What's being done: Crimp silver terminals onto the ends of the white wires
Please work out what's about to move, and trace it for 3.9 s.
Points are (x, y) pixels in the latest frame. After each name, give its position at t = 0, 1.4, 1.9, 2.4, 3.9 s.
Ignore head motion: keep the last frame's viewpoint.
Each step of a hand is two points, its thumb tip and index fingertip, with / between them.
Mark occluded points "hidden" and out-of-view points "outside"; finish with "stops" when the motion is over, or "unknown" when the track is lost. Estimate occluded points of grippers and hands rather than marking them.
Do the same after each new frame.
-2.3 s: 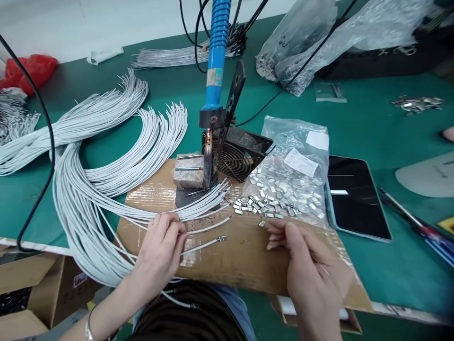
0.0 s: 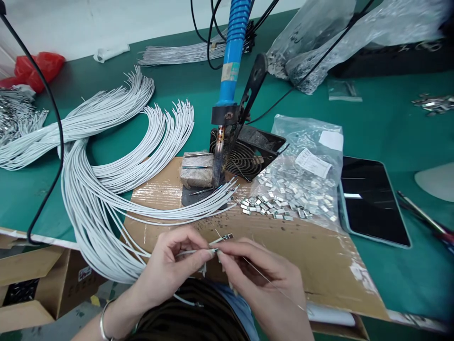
white wire: (190, 252) (193, 246) (168, 272) (154, 307) (151, 310)
thin solder wire: (261, 274) hidden hidden hidden outside
small silver terminal: (216, 251) (292, 235) stops
red-handled scissors: hidden outside outside hidden (215, 339)
left hand: (218, 251)/(207, 258) (208, 242)/(208, 252) (182, 271)/(186, 276) (159, 310)/(174, 313) (156, 317)/(168, 320)
right hand: (218, 251)/(209, 248) outside/(446, 266) unknown

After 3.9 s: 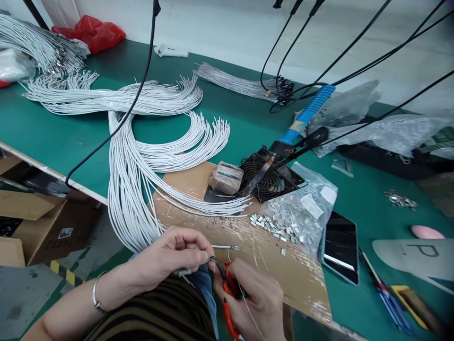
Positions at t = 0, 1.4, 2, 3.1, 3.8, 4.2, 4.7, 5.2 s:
white wire: (199, 256) (213, 231) (209, 236) (208, 238) (211, 232) (212, 231) (216, 233) (215, 235)
thin solder wire: (248, 308) hidden (256, 258) (255, 261) (246, 256) (255, 253) (256, 257) (265, 260)
left hand: (217, 256)/(213, 265) (235, 227)/(221, 235) (237, 229)/(219, 238) (221, 232)/(221, 238) (234, 221)/(225, 230) (235, 225)/(225, 232) (235, 224)/(226, 234) (234, 236)/(227, 239)
right hand: (218, 267)/(234, 297) (268, 254)/(268, 249) (228, 239)/(228, 230) (229, 234)/(223, 237) (227, 232)/(221, 232) (230, 233)/(230, 228) (231, 236)/(230, 237) (236, 238)/(233, 236)

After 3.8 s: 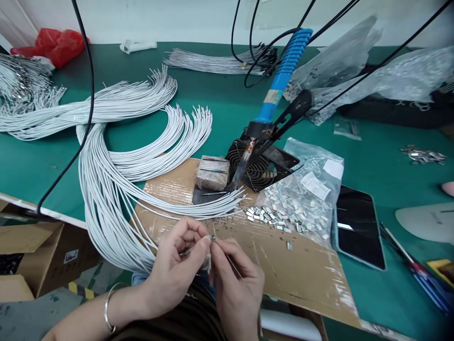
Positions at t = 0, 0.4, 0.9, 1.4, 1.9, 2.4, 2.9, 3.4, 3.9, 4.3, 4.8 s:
white wire: (189, 250) (190, 248) (195, 249) (196, 250) (190, 240) (198, 242) (195, 220) (202, 221) (204, 223) stops
thin solder wire: (236, 270) (243, 267) (245, 271) (256, 275) (286, 261) (249, 261) (333, 300) (286, 260) (268, 256) (267, 258) (272, 259)
small silver terminal: (289, 245) (289, 245) (289, 245) (289, 245) (289, 245) (289, 245) (284, 242) (249, 233) (230, 229) (229, 231) (235, 234)
left hand: (212, 233)/(207, 243) (216, 235)/(207, 245) (216, 235)/(209, 247) (219, 248)/(212, 252) (213, 235)/(205, 240) (218, 240)/(213, 244) (215, 214)/(212, 218) (219, 218)/(215, 227) (224, 220)/(217, 230) stops
right hand: (212, 243)/(204, 244) (215, 244)/(212, 239) (217, 248)/(213, 251) (223, 249)/(216, 249) (254, 239)/(249, 248) (229, 231)/(235, 258) (286, 242)/(288, 251) (252, 231)/(250, 233) (232, 232)/(228, 223) (232, 233)/(228, 226) (236, 231)/(234, 229)

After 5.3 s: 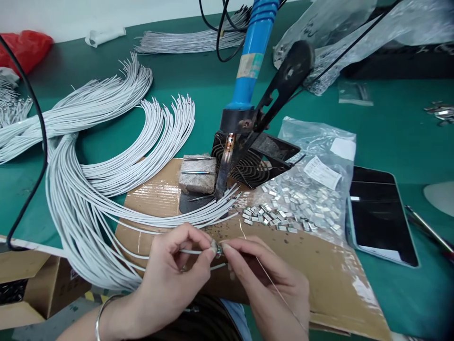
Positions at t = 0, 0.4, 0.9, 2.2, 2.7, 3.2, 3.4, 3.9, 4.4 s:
white wire: (190, 252) (192, 249) (191, 242) (193, 219) (195, 215) (196, 213) (194, 210) (193, 207) (193, 206)
thin solder wire: (273, 284) (273, 280) (285, 309) (258, 261) (262, 257) (262, 252) (264, 252) (266, 248) (267, 248)
small silver terminal: (219, 249) (219, 249) (223, 239) (217, 212) (219, 209) (220, 207) (219, 205) (219, 202) (219, 201)
left hand: (214, 247)/(211, 256) (217, 247)/(214, 257) (214, 235)/(212, 246) (211, 214)/(211, 221) (212, 211)/(211, 217) (212, 210)/(212, 215) (212, 208)/(212, 213) (211, 203)/(211, 206) (212, 203)/(211, 206)
right hand: (224, 245)/(222, 246) (223, 245)/(221, 242) (256, 241)/(238, 224) (229, 226)/(231, 237) (235, 221)/(238, 234) (234, 218)/(237, 229) (236, 214)/(239, 228) (236, 213)/(240, 225) (235, 210)/(239, 221)

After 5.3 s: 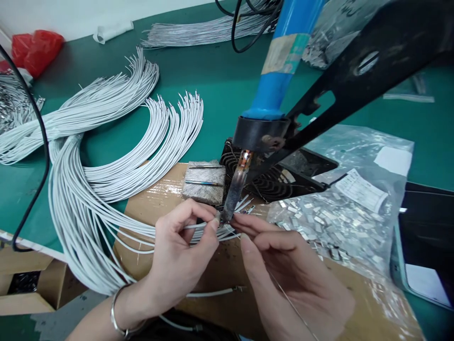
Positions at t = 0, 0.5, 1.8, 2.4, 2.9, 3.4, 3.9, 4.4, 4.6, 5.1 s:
white wire: (194, 225) (195, 227) (196, 228) (195, 229) (195, 231) (196, 229) (195, 230) (195, 230) (195, 230) (196, 235)
thin solder wire: (289, 301) (288, 300) (287, 302) (288, 302) (287, 301) (286, 299) (286, 299) (287, 303) (288, 306) (296, 310)
left hand: (216, 222)/(216, 228) (218, 223)/(218, 229) (218, 225)/(218, 230) (215, 225)/(216, 232) (217, 225)/(215, 235) (217, 223)/(216, 233) (217, 224)/(218, 235) (217, 223)/(220, 233) (218, 222)/(219, 231) (216, 228)/(219, 240)
right hand: (245, 237)/(249, 254) (242, 235)/(247, 251) (242, 237)/(246, 251) (241, 238)/(245, 252) (241, 238)/(244, 251) (239, 237)/(244, 250) (238, 236)/(244, 247) (237, 237)/(241, 247) (236, 239)/(241, 250) (242, 235)/(248, 243)

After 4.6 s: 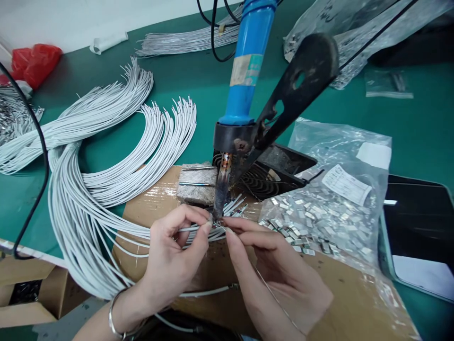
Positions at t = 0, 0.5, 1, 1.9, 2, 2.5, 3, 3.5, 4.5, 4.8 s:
white wire: (188, 229) (189, 234) (198, 264) (202, 294) (202, 294) (202, 294) hidden hidden hidden hidden
white wire: hidden hidden (144, 257) (144, 257) (187, 255) (188, 274) (183, 337) outside outside (203, 330)
thin solder wire: (274, 296) (281, 300) (303, 303) (337, 309) (335, 310) (323, 332) outside outside outside outside
small silver terminal: (218, 224) (219, 224) (228, 263) (238, 292) (238, 292) (238, 292) hidden hidden hidden hidden
small silver terminal: hidden hidden hidden hidden hidden (261, 247) (233, 291) (224, 295) (272, 292) (275, 302)
left hand: (210, 221)/(211, 230) (209, 227)/(211, 238) (207, 269)/(222, 284) (183, 275)/(193, 274) (171, 257)/(176, 251) (159, 270)/(163, 273) (222, 293)/(216, 301) (225, 297)/(219, 301) (232, 314)/(227, 329) (230, 292)/(220, 303)
right hand: (228, 237)/(231, 246) (233, 233)/(238, 240) (442, 302)/(363, 266) (364, 296)/(307, 291) (361, 298)/(302, 286) (263, 249)/(267, 252) (237, 282)/(235, 285) (225, 300)/(220, 290) (274, 284)/(272, 286) (275, 294)/(272, 295)

